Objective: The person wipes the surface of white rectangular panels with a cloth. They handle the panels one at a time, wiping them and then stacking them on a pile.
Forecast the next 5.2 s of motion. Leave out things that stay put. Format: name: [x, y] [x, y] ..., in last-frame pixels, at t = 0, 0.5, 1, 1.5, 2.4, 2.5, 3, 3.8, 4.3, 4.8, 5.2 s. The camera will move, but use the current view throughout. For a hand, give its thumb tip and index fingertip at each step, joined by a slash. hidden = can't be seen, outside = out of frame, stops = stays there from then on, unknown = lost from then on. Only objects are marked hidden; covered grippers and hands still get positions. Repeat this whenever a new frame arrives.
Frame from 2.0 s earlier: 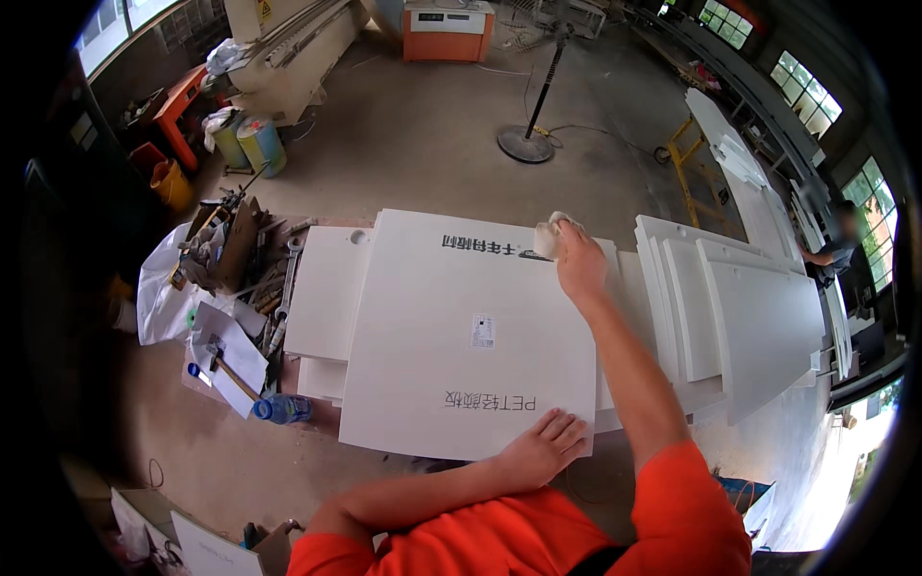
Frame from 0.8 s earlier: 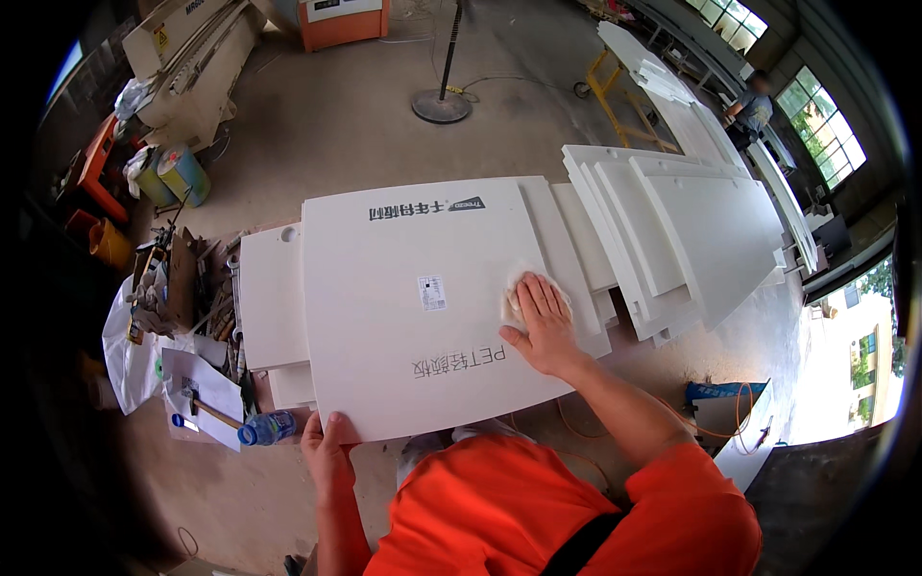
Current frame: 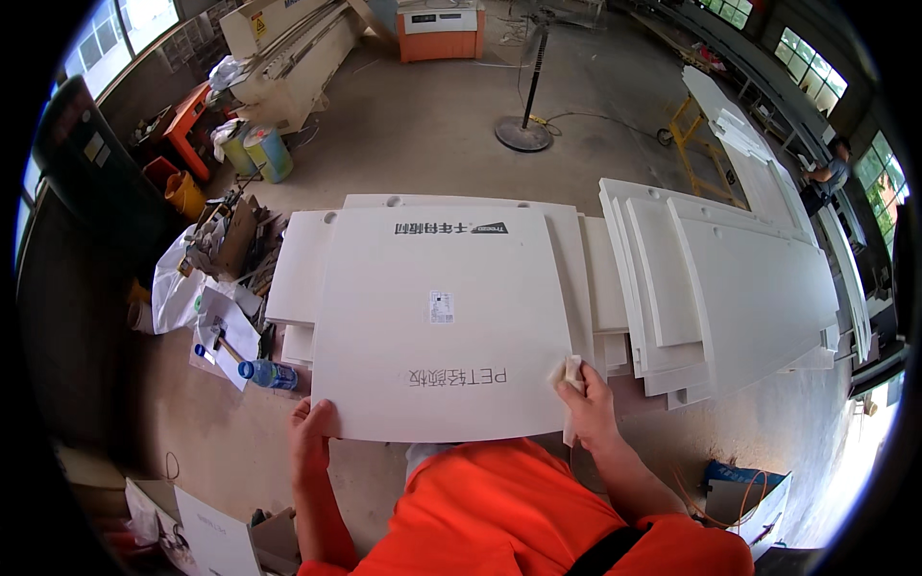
white wiping cloth: [571, 373] [455, 394] [346, 542] [379, 573] [412, 312] [416, 309] [367, 187] [363, 330] [414, 346] [581, 215] [453, 197]
square white panel: [441, 320] [287, 422] outside outside outside outside outside hidden hidden hidden hidden
medium white rectangular panel: [569, 266] [569, 266] [569, 266] [569, 266] [569, 266] [569, 266] [569, 266] [422, 283] [459, 288] stops
left hand: [324, 398]/[328, 398] [308, 563]/[307, 551] outside outside [352, 461]/[347, 450] [340, 415]/[341, 405] [336, 354]/[344, 349] [282, 346]/[336, 354] [337, 338]/[346, 348] [360, 337]/[343, 299] [353, 339]/[338, 299]
right hand: [558, 386]/[568, 366] [436, 420]/[437, 391] [354, 555]/[353, 548] outside/[388, 575] [393, 334]/[411, 294] [380, 356]/[388, 303] [335, 218]/[355, 186] [355, 371]/[369, 326] [402, 384]/[429, 342] [532, 235]/[571, 216] [419, 233]/[449, 198]

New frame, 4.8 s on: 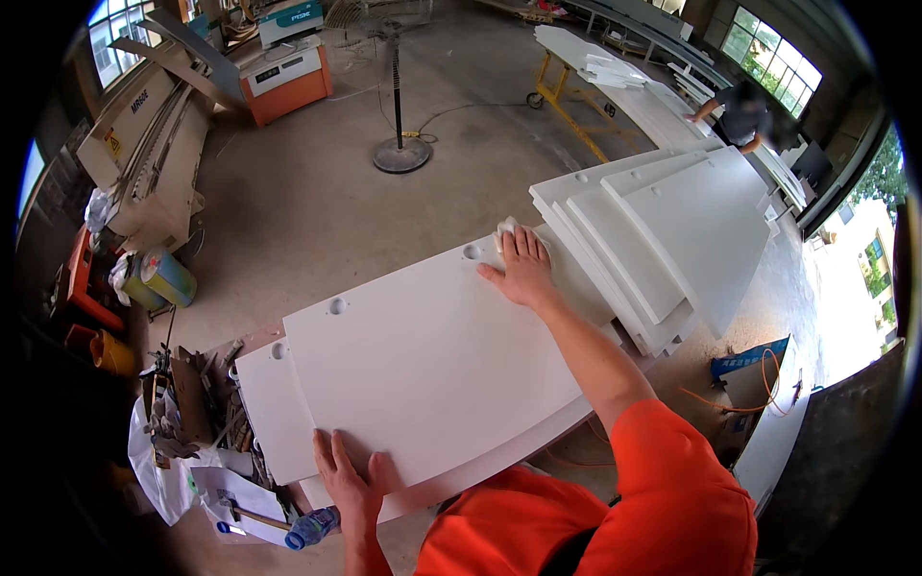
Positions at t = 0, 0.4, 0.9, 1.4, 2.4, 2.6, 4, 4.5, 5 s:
white wiping cloth: [513, 235] [381, 275] [577, 343] [610, 398] [500, 239] [457, 237] [502, 249] [558, 385] [695, 500]
medium white rectangular panel: [439, 360] [439, 360] [436, 354] [448, 404] [423, 381] [424, 385] [425, 377] [464, 413] [678, 454]
left hand: [372, 459]/[334, 434] [366, 463]/[329, 436] [369, 454]/[328, 430] [348, 502]/[316, 482] [299, 424]/[285, 422] [322, 479]/[303, 474] [329, 496]/[339, 498] [321, 457]/[325, 467] [417, 453]/[409, 459]
right hand: [475, 276]/[502, 239] [367, 330]/[376, 278] [564, 361]/[584, 339] [605, 401]/[603, 394] [492, 211]/[498, 224] [449, 248]/[457, 235] [465, 286]/[489, 252] [543, 394]/[552, 407] [697, 496]/[686, 495]

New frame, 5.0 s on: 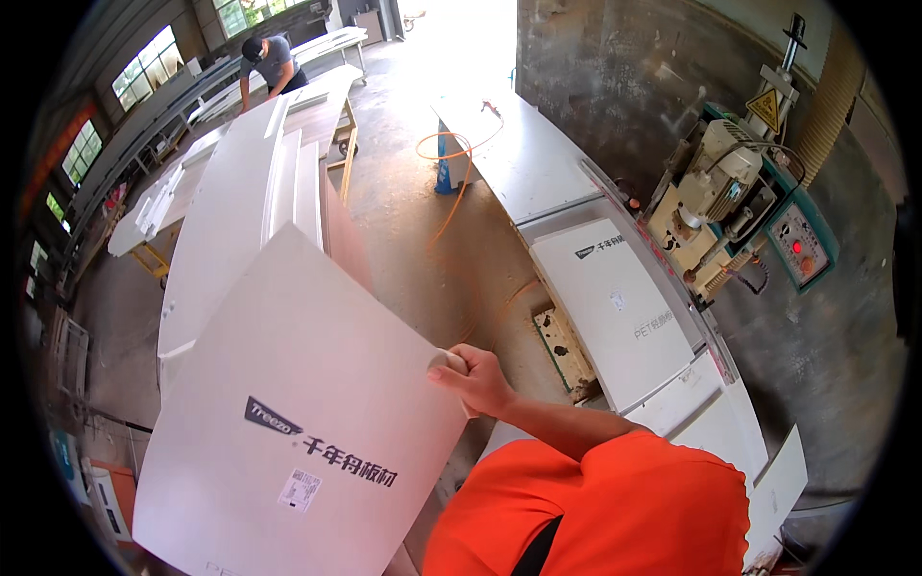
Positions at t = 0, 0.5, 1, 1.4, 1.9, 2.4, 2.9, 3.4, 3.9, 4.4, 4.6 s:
white wiping cloth: [447, 364] [600, 249] [612, 198] [623, 169] [543, 201] [527, 223] [534, 222] [532, 227] [488, 214] [376, 418] [385, 479]
medium white rectangular panel: [300, 446] [490, 246] [518, 200] [516, 172] [514, 158] [510, 149] stops
orange hose with red air gun: [455, 194] [455, 194] [455, 194] [455, 194] [455, 194] [455, 194] [451, 158] [416, 231] [413, 291] stops
left hand: outside [386, 322]/[393, 331] [443, 238]/[445, 248] [462, 209]/[470, 217] [482, 209]/[476, 211] [476, 172]/[469, 181] [446, 171]/[441, 176] [409, 211]/[410, 221] [438, 314]/[442, 321] [364, 431]/[357, 426] [382, 487]/[375, 483]
right hand: [432, 372]/[438, 371] [593, 244]/[597, 259] [608, 190]/[611, 202] [636, 165]/[620, 168] [535, 192]/[537, 199] [520, 218]/[523, 225] [527, 218]/[529, 222] [526, 218]/[528, 222] [487, 217]/[481, 212] [375, 410]/[360, 421] [365, 468]/[367, 485]

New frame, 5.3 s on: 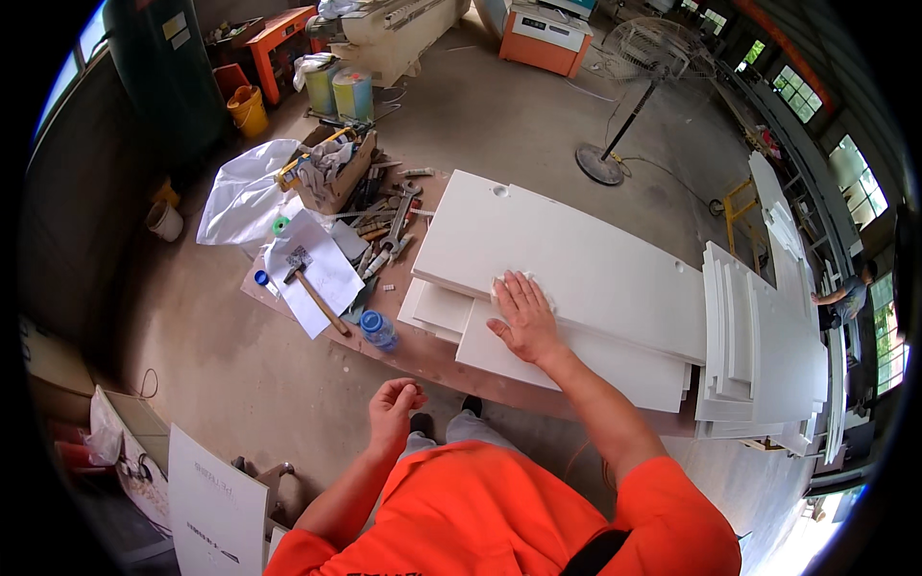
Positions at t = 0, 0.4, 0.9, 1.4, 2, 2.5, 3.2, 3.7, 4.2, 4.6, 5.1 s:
white wiping cloth: [516, 288] [436, 274] [424, 247] [423, 240] [445, 187] [443, 191] [467, 196] [505, 189] [588, 226] [671, 342] [604, 309]
long narrow white panel: [569, 269] [569, 269] [569, 269] [569, 269] [569, 269] [569, 269] [569, 279] [555, 287] [526, 284] stops
left hand: [409, 387]/[413, 383] [430, 369]/[435, 365] [438, 337]/[444, 335] [436, 336]/[444, 335] [430, 283]/[423, 272] [446, 308]/[432, 266] [422, 294]/[415, 240] [425, 247]/[404, 255] [355, 227]/[345, 244] [347, 224]/[339, 241] [337, 219]/[329, 235]
right hand: [490, 321]/[501, 282] [433, 315]/[430, 269] [417, 281]/[426, 234] [407, 270]/[416, 227] [426, 199]/[447, 168] [427, 213]/[446, 180] [445, 218]/[469, 194] [497, 201]/[514, 190] [568, 235]/[595, 227] [649, 350]/[674, 347] [587, 322]/[618, 304]

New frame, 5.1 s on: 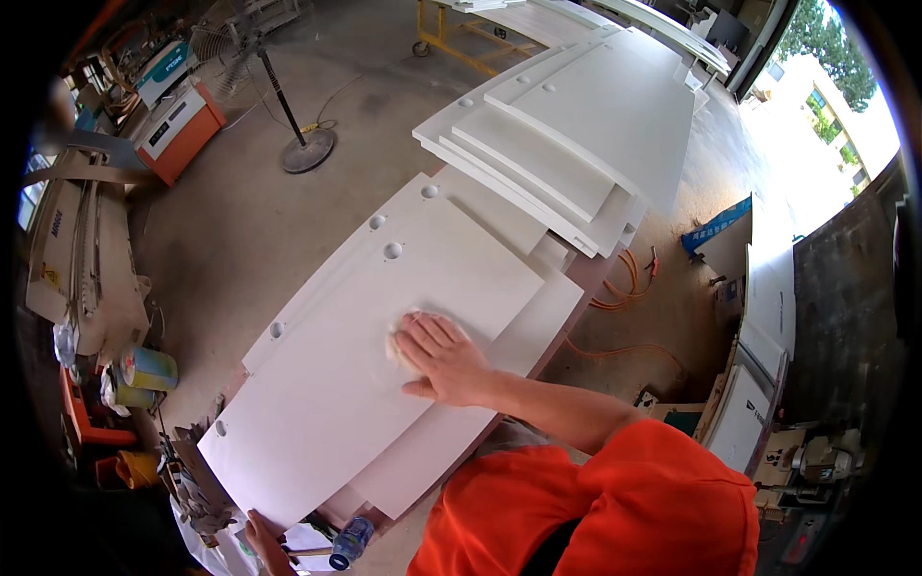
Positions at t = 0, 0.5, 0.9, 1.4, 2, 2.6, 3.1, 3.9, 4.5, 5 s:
white wiping cloth: [412, 337] [520, 271] [476, 319] [396, 378] [322, 459] [349, 439] [473, 321] [336, 215] [291, 321] [262, 494]
long narrow white panel: [367, 360] [360, 357] [373, 359] [349, 385] [319, 400] [333, 385] [343, 381] [314, 347] [307, 388] [314, 387]
left hand: [247, 511]/[260, 516] [244, 509]/[256, 510] [245, 503]/[258, 507] [245, 504]/[266, 497] [230, 535]/[252, 496] [241, 519]/[253, 494] [261, 505]/[252, 489] [191, 461]/[214, 469] [247, 520]/[259, 503] [238, 540]/[264, 508]
right hand: [415, 367]/[416, 314] [481, 311]/[519, 273] [437, 372]/[461, 318] [403, 438]/[386, 387] [364, 490]/[323, 480] [377, 474]/[337, 456] [469, 344]/[446, 324] [315, 231]/[336, 214] [294, 335]/[283, 312] [272, 536]/[245, 512]

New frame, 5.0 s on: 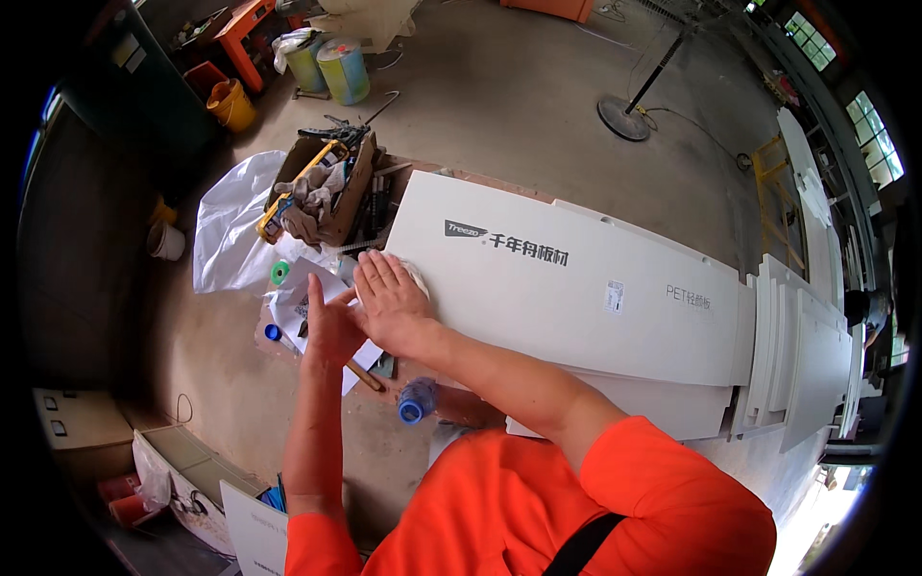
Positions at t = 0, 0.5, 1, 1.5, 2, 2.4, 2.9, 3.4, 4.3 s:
white wiping cloth: [406, 279] [713, 363] [720, 276] [693, 428] outside outside outside outside [700, 570]
long narrow white panel: [576, 285] [580, 296] [531, 280] [620, 351] [665, 504] outside outside [701, 552] [734, 536]
left hand: [309, 273]/[369, 282] [390, 249]/[381, 244] [362, 241]/[336, 240] [454, 204]/[427, 191] [690, 246]/[700, 214] [774, 483]/[775, 457] [755, 515]/[750, 502] [769, 457]/[762, 447] [759, 474]/[752, 469]
right hand: [353, 312]/[360, 266] [691, 362]/[719, 356] [709, 276]/[727, 272] [690, 425]/[674, 434] outside outside outside outside [701, 575]/[701, 573]

